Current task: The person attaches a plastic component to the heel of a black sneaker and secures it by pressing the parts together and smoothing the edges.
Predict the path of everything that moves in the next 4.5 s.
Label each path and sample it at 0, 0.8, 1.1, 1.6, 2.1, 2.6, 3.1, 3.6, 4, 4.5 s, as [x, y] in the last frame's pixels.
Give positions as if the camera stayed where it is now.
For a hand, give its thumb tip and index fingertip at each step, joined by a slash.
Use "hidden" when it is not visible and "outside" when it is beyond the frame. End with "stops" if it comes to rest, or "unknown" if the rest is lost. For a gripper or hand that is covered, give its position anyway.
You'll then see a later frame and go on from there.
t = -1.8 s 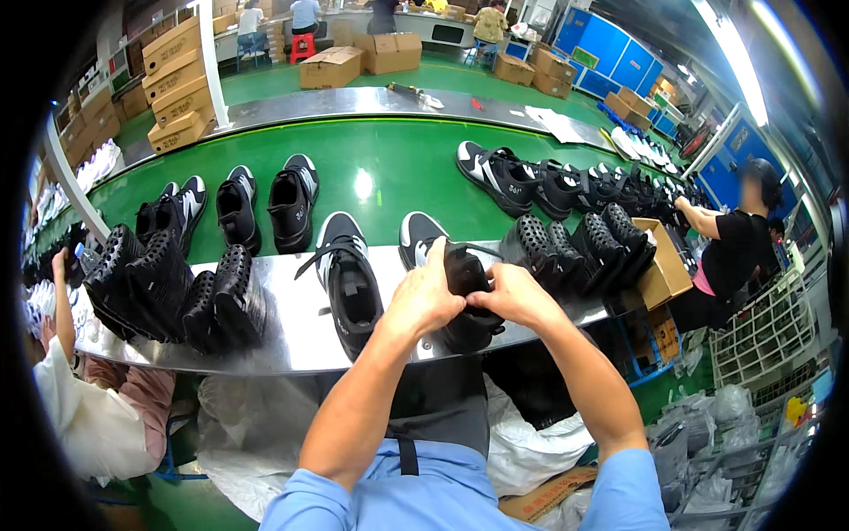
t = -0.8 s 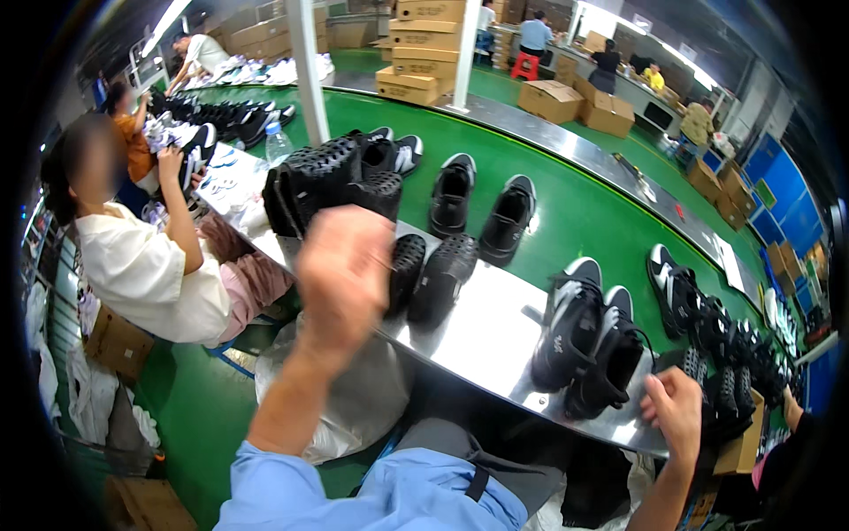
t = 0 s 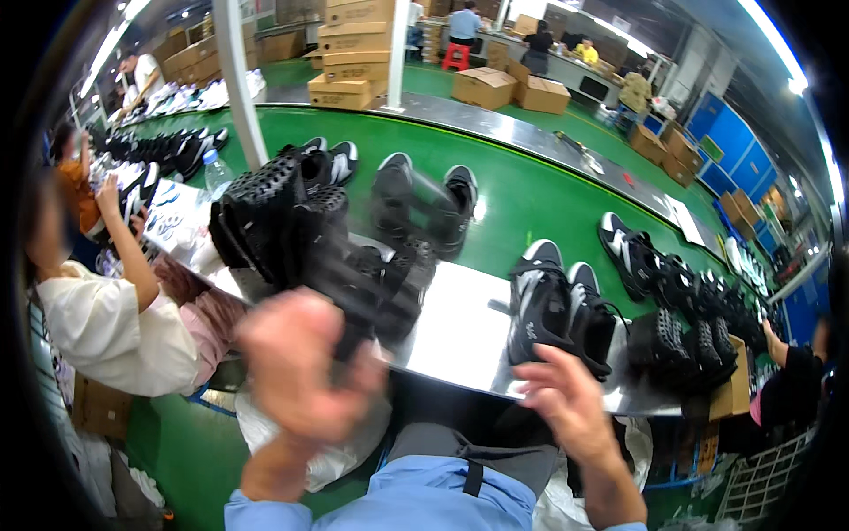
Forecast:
black and white strap sneaker: [537, 305] [537, 305] [546, 308] [545, 316] [542, 319] [542, 308] [534, 284] [480, 210] [463, 216] [463, 216]
black and white strap sneaker: [589, 319] [589, 319] [589, 319] [589, 319] [589, 319] [589, 319] [567, 308] [521, 231] [504, 224] [504, 224]
black and white strap sneaker: [625, 256] [625, 256] [625, 256] [625, 256] [625, 256] [625, 256] [625, 256] [625, 256] [611, 253] [585, 259]
black and white strap sneaker: [673, 277] [673, 277] [673, 277] [673, 277] [673, 277] [673, 277] [673, 277] [673, 277] [651, 281] [619, 282]
black perforated plastic shoe insert: [338, 292] [593, 337] [597, 347] [552, 317] hidden hidden hidden hidden hidden hidden
left hand: [376, 346]/[326, 308] [571, 283]/[563, 262] [542, 299]/[548, 288] [542, 289]/[541, 282] [543, 290]/[540, 284] [546, 363]/[544, 326] [551, 369]/[563, 333] [509, 251]/[519, 220] [528, 334]/[535, 311] [530, 331]/[537, 304]
right hand: [535, 388]/[536, 357] [612, 375]/[618, 374] [617, 355]/[625, 366] [544, 329]/[566, 319] [555, 319]/[573, 305] [594, 311]/[606, 313] [581, 326]/[583, 316] [659, 283]/[664, 276] [655, 269]/[653, 271] [620, 260]/[616, 250]

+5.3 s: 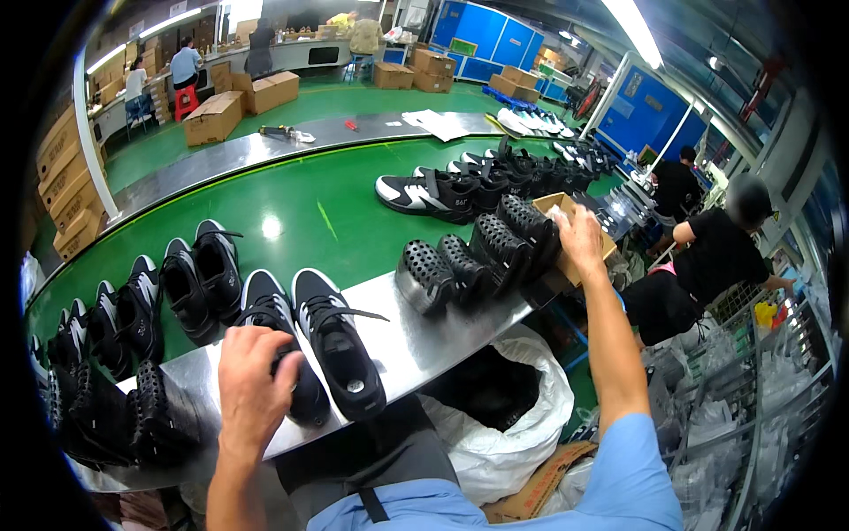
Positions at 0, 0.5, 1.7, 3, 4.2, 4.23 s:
black and white strap sneaker: [337, 342] [345, 340] [354, 341] [326, 327] stops
black perforated plastic shoe insert: [527, 218] [522, 219] [367, 327] hidden hidden hidden
left hand: [296, 361]/[284, 340] [327, 351]/[328, 336] [354, 299]/[339, 309] unknown
right hand: [557, 213]/[570, 212] [543, 233]/[560, 230] [368, 352]/[387, 336] [389, 360]/[384, 355] [307, 505]/[290, 458] [309, 497]/[297, 440]

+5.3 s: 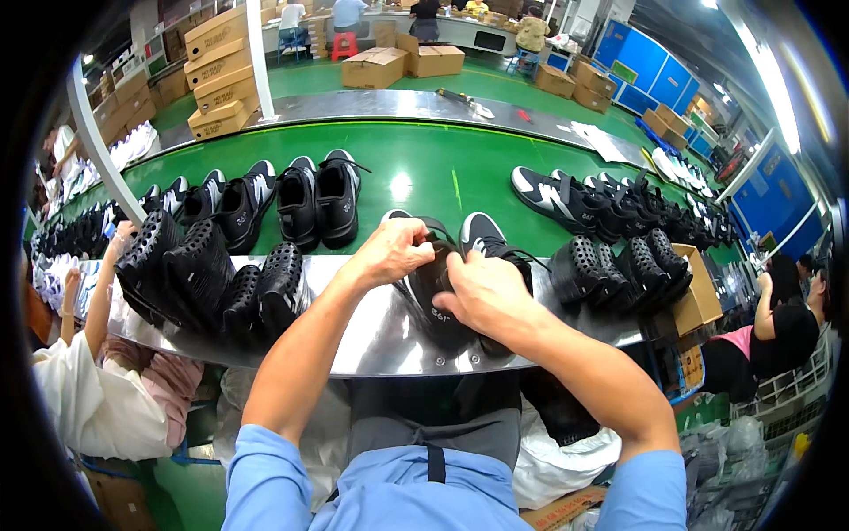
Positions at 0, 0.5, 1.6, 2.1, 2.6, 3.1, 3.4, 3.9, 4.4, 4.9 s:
black and white strap sneaker: [431, 281] [435, 286] [406, 381] [422, 449] [414, 463] [370, 454] [375, 394] [386, 275] stops
black and white strap sneaker: [496, 265] [496, 265] [496, 265] [496, 265] [496, 265] [496, 265] [496, 265] [496, 265] [487, 280] [480, 296]
left hand: [429, 253]/[426, 247] [445, 277]/[445, 249] [331, 427]/[341, 373] [358, 448]/[392, 411] [352, 445]/[388, 422] [322, 471]/[347, 426] [348, 444]/[339, 401] [379, 319]/[364, 286] [475, 294]/[454, 298] [468, 294]/[439, 301]
right hand: [439, 292]/[459, 271] [463, 278]/[476, 256] [460, 428]/[464, 402] [428, 431]/[436, 431] [396, 439]/[409, 438] [407, 444]/[414, 436] [362, 443]/[375, 430] [514, 289]/[530, 274] [451, 329]/[473, 318] [507, 304]/[498, 308]

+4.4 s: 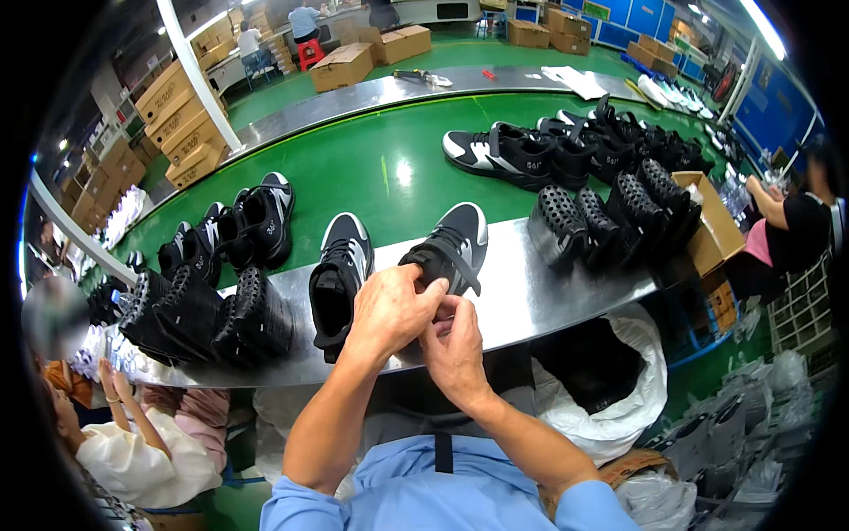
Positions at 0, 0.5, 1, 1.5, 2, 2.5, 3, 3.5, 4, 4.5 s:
black and white strap sneaker: [340, 281] [340, 281] [340, 281] [340, 281] [340, 281] [339, 267] [309, 203] [286, 211] stops
black and white strap sneaker: [444, 259] [437, 277] [435, 272] [439, 278] [430, 273] [395, 265] [347, 189] [326, 194] stops
black and white strap sneaker: [496, 155] [496, 155] [496, 155] [496, 155] [496, 155] [496, 155] [496, 155] [475, 159] [431, 172] [374, 254]
black and white strap sneaker: [557, 153] [557, 153] [557, 153] [557, 153] [557, 153] [557, 153] [557, 153] [523, 146] [480, 199] [426, 267]
left hand: [429, 277]/[413, 285] [427, 278]/[401, 291] [413, 269]/[403, 290] [416, 278]/[407, 278] [407, 296]/[398, 272] [397, 326]/[396, 288] [332, 212]/[327, 188] [405, 292]/[399, 274] [396, 290]/[388, 265] [368, 293]/[364, 283]
right hand: [416, 318]/[442, 301] [476, 279]/[468, 285] [453, 276]/[450, 286] [458, 288]/[461, 292] [439, 295]/[459, 277] [427, 271]/[433, 257] [472, 300]/[488, 280] [519, 165]/[523, 141] [456, 182]/[465, 166] [454, 330]/[476, 275]

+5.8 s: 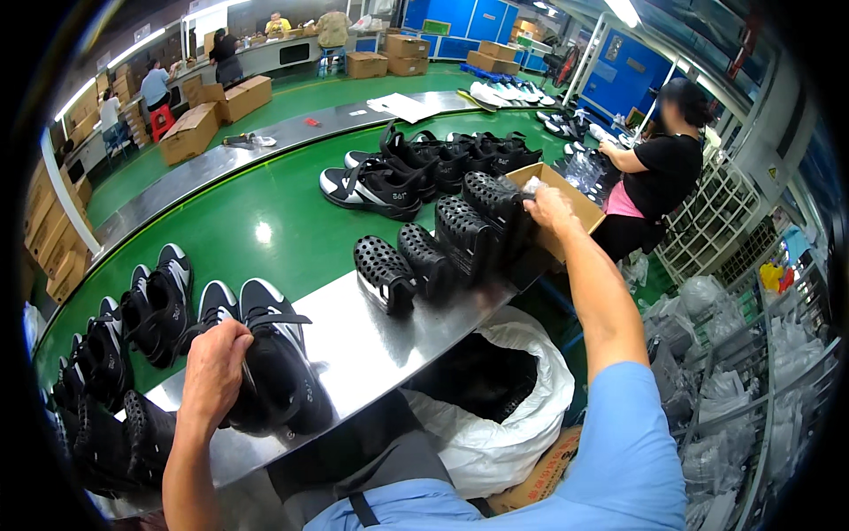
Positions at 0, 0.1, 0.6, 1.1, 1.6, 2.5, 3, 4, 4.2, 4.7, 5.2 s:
black and white strap sneaker: [223, 332] [223, 332] [223, 332] [223, 332] [223, 332] [223, 332] [223, 332] [223, 332] [234, 348] [229, 366] [237, 366]
black and white strap sneaker: [284, 356] [280, 356] [269, 361] [297, 354] [297, 339] [280, 329] stops
black perforated plastic shoe insert: [495, 194] [529, 153] [270, 415] [276, 350] hidden hidden hidden hidden hidden hidden hidden
black perforated plastic shoe insert: hidden hidden hidden hidden hidden hidden hidden [256, 412] [272, 388] [227, 360] hidden
left hand: [247, 339]/[244, 338] [249, 336]/[246, 335] [254, 315]/[253, 312] [279, 299]/[275, 304] [295, 347]/[260, 305] unknown
right hand: [526, 200]/[545, 195] [533, 176]/[556, 177] [326, 376]/[365, 372] [304, 351]/[321, 337] [326, 325]/[331, 316] [315, 352]/[325, 350] [277, 400]/[285, 396] [268, 454]/[293, 414] [274, 400]/[310, 374] [230, 374]/[252, 345] [239, 359]/[247, 332]

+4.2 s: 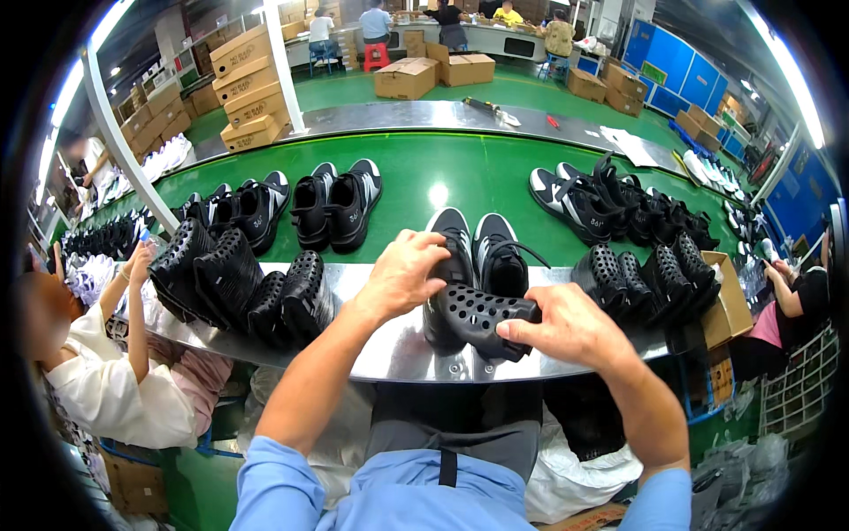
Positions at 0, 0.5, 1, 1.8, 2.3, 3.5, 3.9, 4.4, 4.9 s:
black and white strap sneaker: [447, 272] [434, 284] [438, 288] [425, 282] [425, 293] [430, 441] [433, 449] [405, 421] [401, 312]
black perforated plastic shoe insert: [484, 320] [440, 279] hidden hidden hidden hidden hidden hidden hidden
left hand: [439, 273]/[442, 254] [432, 252]/[422, 257] [437, 258]/[427, 248] [429, 278]/[416, 274] [421, 291]/[413, 286] [386, 438]/[413, 396] [382, 437]/[419, 402] [365, 434]/[388, 385] [392, 339]/[380, 319]
right hand: [504, 328]/[534, 324] [449, 290]/[481, 278] [460, 283]/[479, 265] [427, 303]/[446, 306] [438, 314]/[456, 310] [446, 427]/[456, 432] [428, 431]/[441, 438] [427, 400]/[440, 394] [419, 314]/[421, 309]

